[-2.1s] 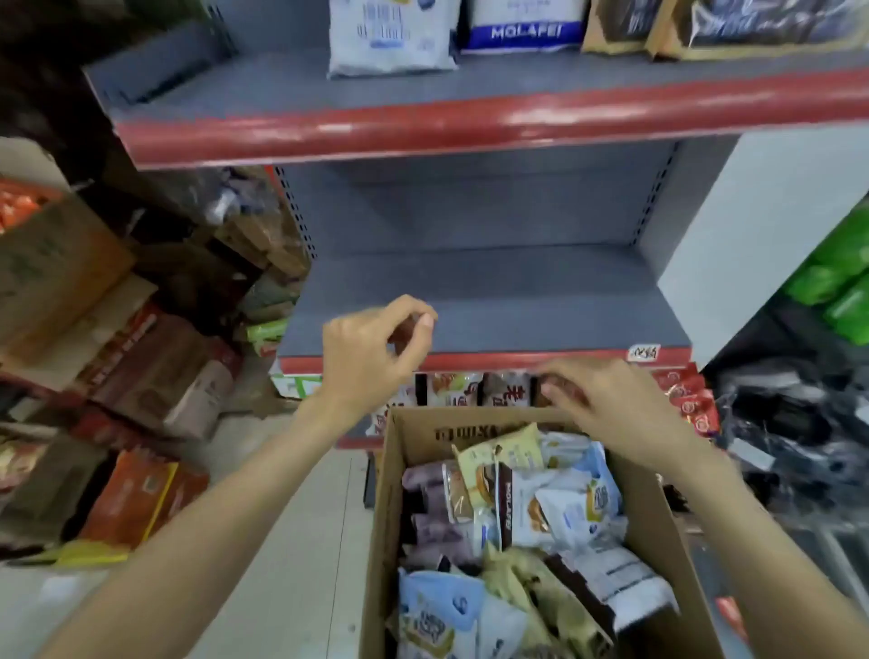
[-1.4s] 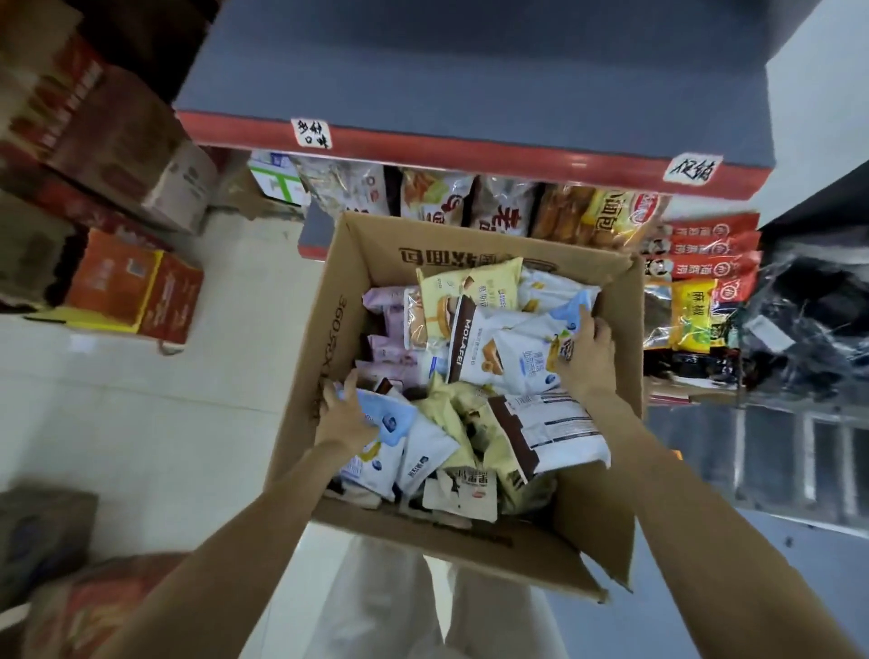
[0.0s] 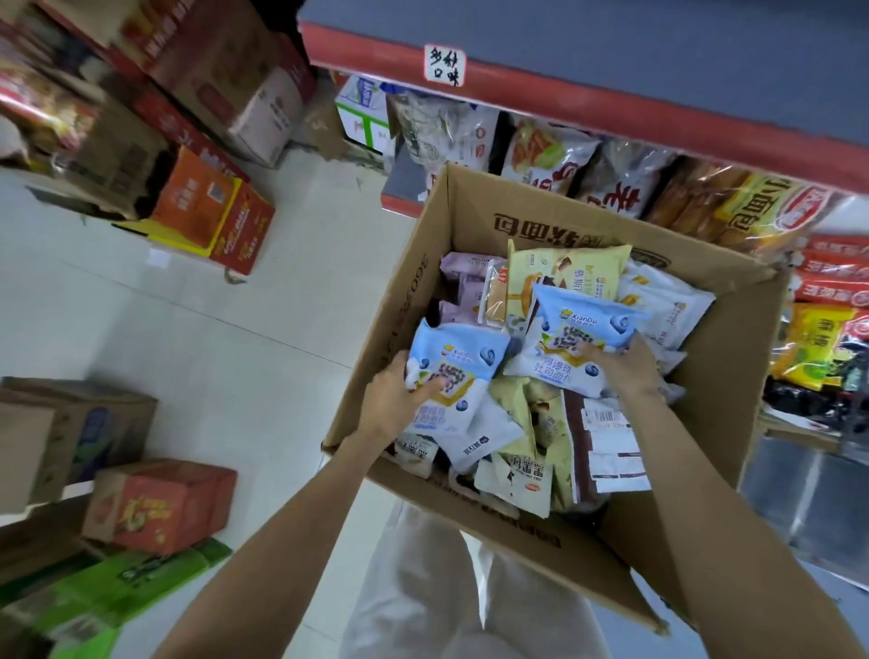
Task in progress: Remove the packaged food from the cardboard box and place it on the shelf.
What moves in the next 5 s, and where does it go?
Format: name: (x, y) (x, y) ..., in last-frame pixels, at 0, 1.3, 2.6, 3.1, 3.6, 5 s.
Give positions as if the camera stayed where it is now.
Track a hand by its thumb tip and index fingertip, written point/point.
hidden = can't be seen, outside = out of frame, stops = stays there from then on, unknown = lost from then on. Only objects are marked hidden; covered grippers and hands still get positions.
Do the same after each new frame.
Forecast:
white Molafei chocolate toast packet: (479, 432) (479, 432) (479, 432) (473, 418) (469, 417) outside
white Molafei chocolate toast packet: (607, 446) (607, 446) (607, 446) (614, 431) (629, 386) outside

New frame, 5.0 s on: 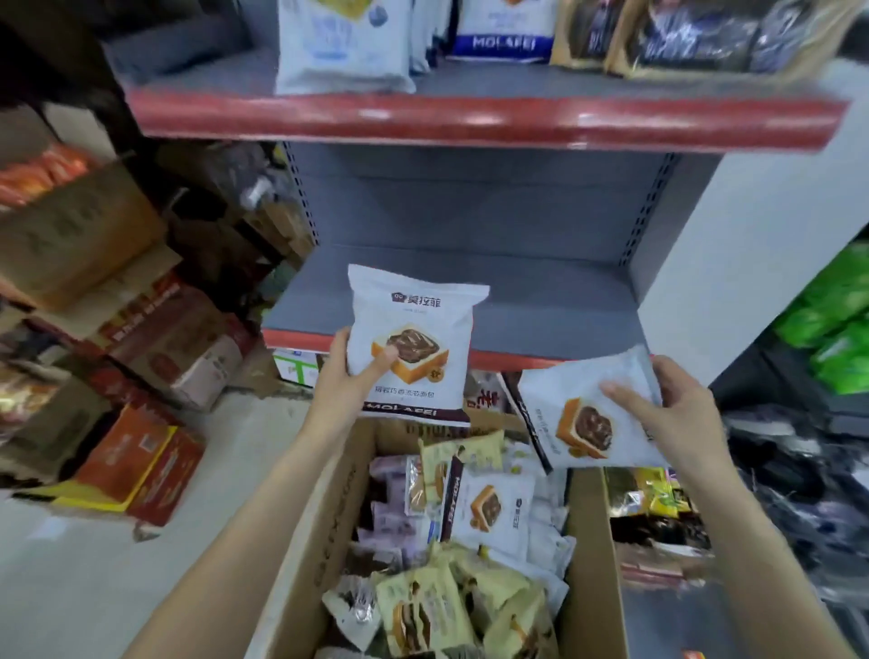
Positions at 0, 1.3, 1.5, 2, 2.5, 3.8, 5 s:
white Molafei chocolate toast packet: (411, 347) outside hidden hidden hidden hidden hidden
white Molafei chocolate toast packet: (587, 412) outside outside outside hidden hidden hidden
white Molafei chocolate toast packet: (489, 508) (489, 508) (489, 508) (489, 508) (489, 508) (457, 402) outside
left hand: (393, 346)/(378, 329) outside outside (405, 18)/(413, 13) (416, 423)/(421, 409) (449, 418)/(427, 389) (480, 43)/outside
right hand: (604, 385)/(615, 372) outside outside outside (526, 454)/(515, 439) (532, 440)/(524, 430) (570, 81)/(586, 15)

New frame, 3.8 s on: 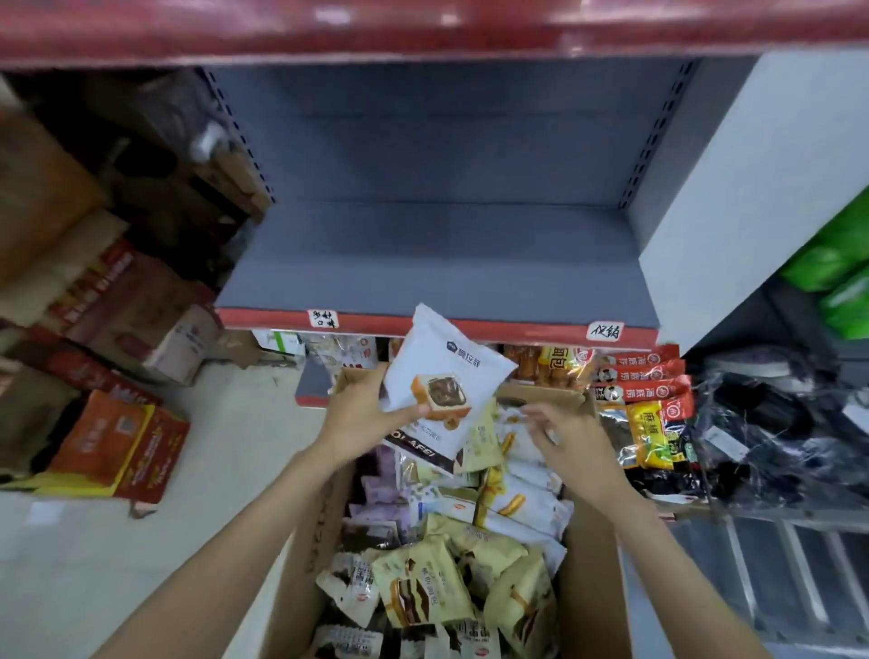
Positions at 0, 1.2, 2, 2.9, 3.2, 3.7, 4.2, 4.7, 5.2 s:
white Molafei chocolate toast packet: (441, 390) outside hidden hidden hidden hidden hidden outside outside
yellow mousse bread packet: (481, 442) (481, 442) (481, 442) (462, 440) (452, 442) (418, 422) (358, 399) (19, 301) outside
yellow mousse bread packet: (421, 582) (421, 582) (421, 582) (427, 570) (422, 570) (433, 543) (451, 453) (295, 312) outside
left hand: (434, 407)/(408, 372) outside (352, 459)/(360, 442) (447, 452)/(441, 409) (440, 455)/(430, 425) (409, 429)/(396, 405) (355, 409)/(335, 376) outside unknown
right hand: (529, 422)/(519, 410) outside (447, 509)/(449, 483) (470, 562)/(470, 551) (449, 573)/(471, 547) (445, 562)/(469, 539) (464, 466)/(508, 420) (313, 243)/(354, 163) outside

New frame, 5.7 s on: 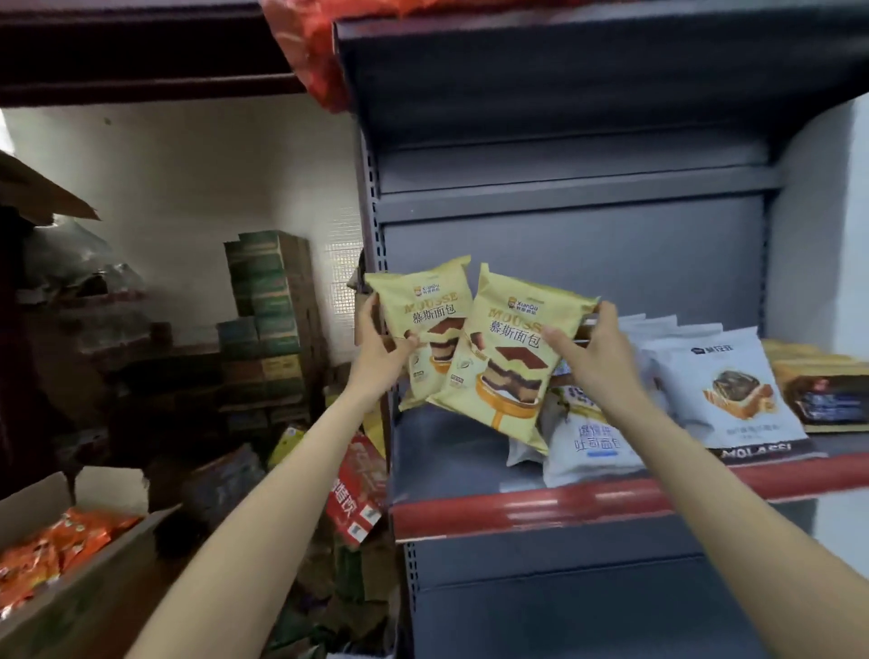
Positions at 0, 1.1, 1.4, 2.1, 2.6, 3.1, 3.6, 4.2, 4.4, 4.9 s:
yellow mousse bread packet: (428, 326) (394, 360) stops
yellow mousse bread packet: (513, 356) (442, 381) (451, 376) stops
left hand: (418, 334)/(378, 289) (392, 374)/(385, 359) (390, 376)/(397, 368) outside outside outside outside outside outside outside
right hand: (543, 323)/(570, 312) (452, 388)/(434, 340) (453, 386)/(442, 372) outside outside outside outside outside outside outside

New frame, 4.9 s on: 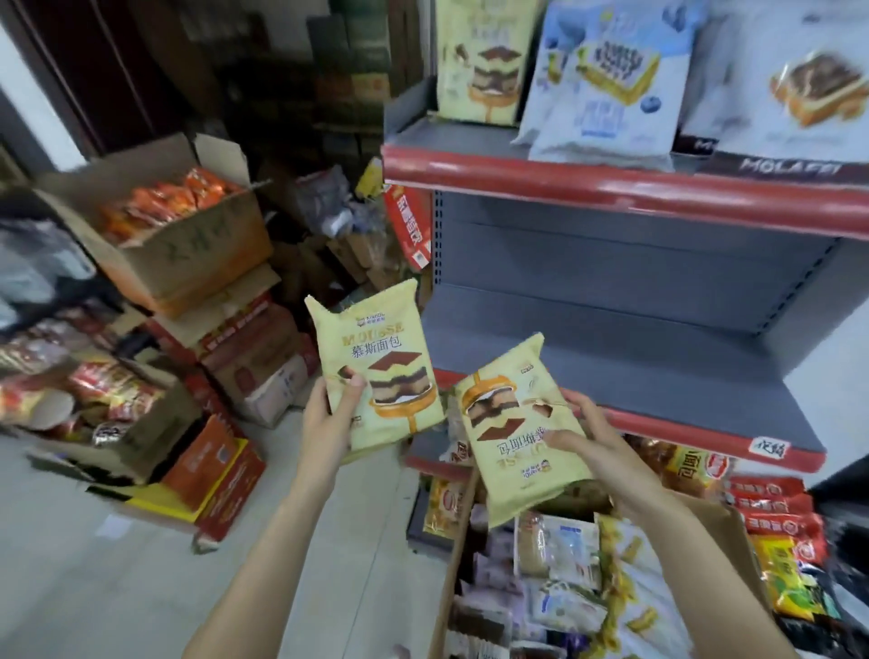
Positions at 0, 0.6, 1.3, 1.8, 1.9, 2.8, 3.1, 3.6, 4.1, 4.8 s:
yellow mousse bread packet: (376, 367) outside (470, 21) hidden hidden hidden hidden hidden hidden hidden
yellow mousse bread packet: (520, 429) (563, 51) (574, 21) (465, 51) (456, 72) (452, 84) stops
white and gold snack pouch: (557, 549) (557, 549) (557, 549) (557, 549) (557, 549) (557, 549) (557, 549) (557, 549) (560, 546) (589, 513)
white and gold snack pouch: (566, 606) (566, 606) (566, 606) (566, 606) (566, 606) (566, 606) (566, 606) (566, 606) (561, 601) (695, 583)
left hand: (359, 373)/(358, 369) outside (483, 38)/(461, 15) (389, 6)/(417, 32) (392, 14)/(417, 43) (509, 325)/(513, 325) (539, 508)/(542, 506) (524, 571)/(520, 558) (565, 539)/(572, 501) (571, 486)/(574, 488)
right hand: (541, 434)/(546, 393) (605, 8)/outside outside (418, 20)/outside (411, 36)/outside (572, 369)/(565, 364) (645, 569)/(635, 550) (620, 639)/(623, 608) (590, 635)/(590, 622) (723, 589)/(715, 592)

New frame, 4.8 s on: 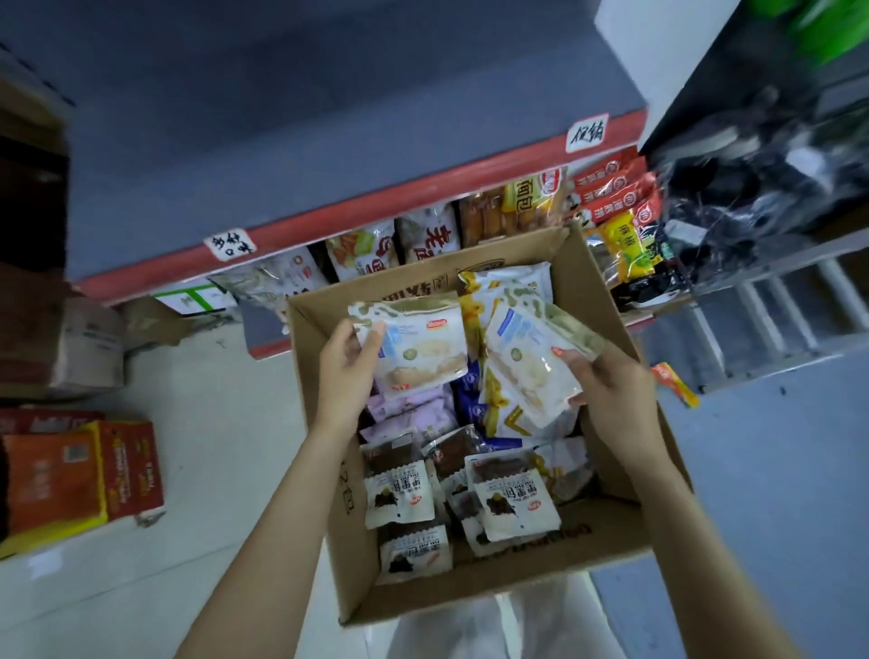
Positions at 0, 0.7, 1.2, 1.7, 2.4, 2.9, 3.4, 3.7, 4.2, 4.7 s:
white and gold snack pouch: (414, 345) (516, 228) (461, 45) outside outside outside stops
white and gold snack pouch: (538, 359) (677, 209) (609, 13) outside outside outside stops
white and dark brown bread pouch: (398, 485) hidden hidden hidden hidden hidden (402, 489) (396, 485) (397, 480) (499, 301)
white and dark brown bread pouch: (512, 496) (512, 496) (512, 496) (512, 496) (512, 496) (512, 496) (509, 497) (522, 506) (473, 441) (608, 304)
left hand: (383, 326)/(387, 327) (531, 172)/(478, 150) outside outside (477, 9)/outside (453, 324)/(450, 315) (439, 513)/(413, 475) (403, 500)/(403, 486) (387, 477)/(388, 469) (462, 252)/(459, 246)
right hand: (566, 347)/(562, 347) (784, 148)/(810, 130) outside outside (580, 19)/outside (537, 302)/(524, 303) (494, 469)/(470, 475) (493, 496)/(484, 498) (492, 429)/(487, 415) (636, 280)/(639, 280)

